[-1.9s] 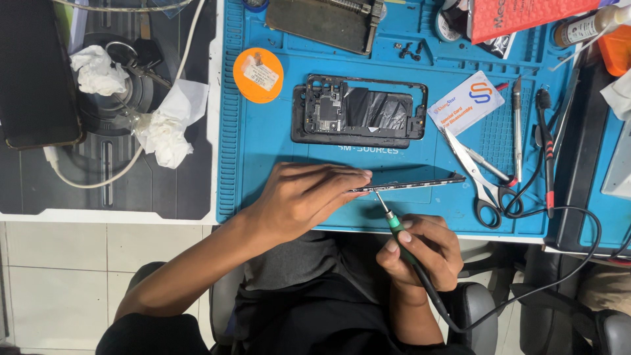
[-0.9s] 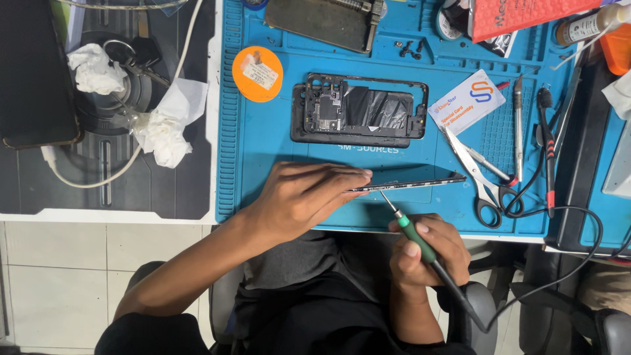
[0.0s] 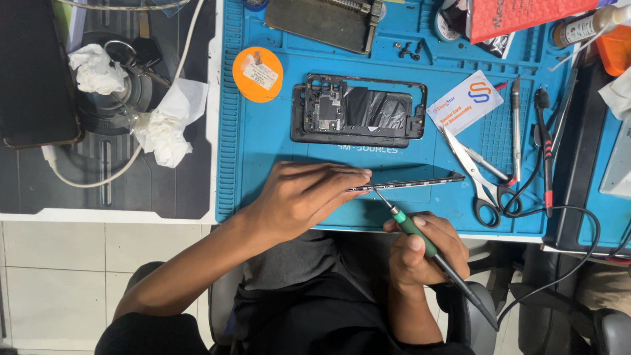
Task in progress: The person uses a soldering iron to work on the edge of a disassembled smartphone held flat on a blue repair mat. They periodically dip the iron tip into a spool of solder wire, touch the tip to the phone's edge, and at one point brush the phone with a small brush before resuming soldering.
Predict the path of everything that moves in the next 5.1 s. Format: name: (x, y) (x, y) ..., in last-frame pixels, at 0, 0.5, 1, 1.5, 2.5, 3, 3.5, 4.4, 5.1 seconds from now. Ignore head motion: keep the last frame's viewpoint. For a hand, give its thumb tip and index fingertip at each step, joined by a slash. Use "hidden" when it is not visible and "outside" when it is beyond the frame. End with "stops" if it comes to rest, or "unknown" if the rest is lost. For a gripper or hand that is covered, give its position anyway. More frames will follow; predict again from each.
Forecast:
green-handled soldering iron: (426, 246) (426, 246) (429, 245) (429, 244) (455, 244) (427, 250) (420, 250) (426, 253) (426, 252)
right hand: (416, 237)/(420, 217) (417, 236)/(419, 216) (421, 238)/(423, 218) (419, 238)/(421, 217) (455, 241)/(458, 224) (412, 239)/(429, 227) (403, 236)/(419, 226) (411, 239)/(430, 229) (412, 239)/(430, 230)

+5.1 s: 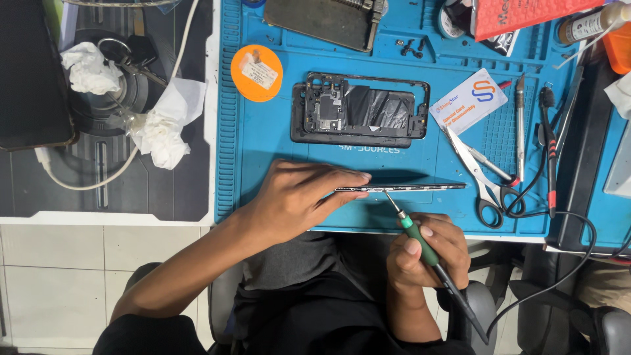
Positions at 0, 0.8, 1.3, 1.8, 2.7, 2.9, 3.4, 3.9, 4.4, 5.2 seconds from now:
green-handled soldering iron: (427, 253) (428, 253) (428, 253) (443, 258) (481, 252) (453, 246) (449, 243) (468, 239) (466, 248) (466, 254)
black smartphone screen panel: (399, 187) (400, 188) (400, 189) (398, 191) (377, 205) stops
orange solder wire spool: (256, 73) (256, 73) (256, 73) (256, 73) (256, 73) (256, 73) (260, 93) (296, 229) (309, 241) (313, 242)
left hand: (360, 195)/(359, 178) (360, 199)/(360, 180) (359, 199)/(359, 182) (358, 198)/(358, 182) (345, 214)/(358, 204) (337, 206)/(333, 174) (289, 126)/(293, 70) (343, 237)/(326, 174) (342, 244)/(337, 200) (343, 249)/(341, 202)
right hand: (413, 240)/(431, 231) (417, 239)/(431, 231) (417, 240)/(431, 231) (437, 252)/(449, 239) (470, 248)/(487, 234) (447, 244)/(458, 220) (417, 245)/(431, 211) (453, 250)/(455, 218) (447, 260)/(452, 228) (440, 261)/(451, 235)

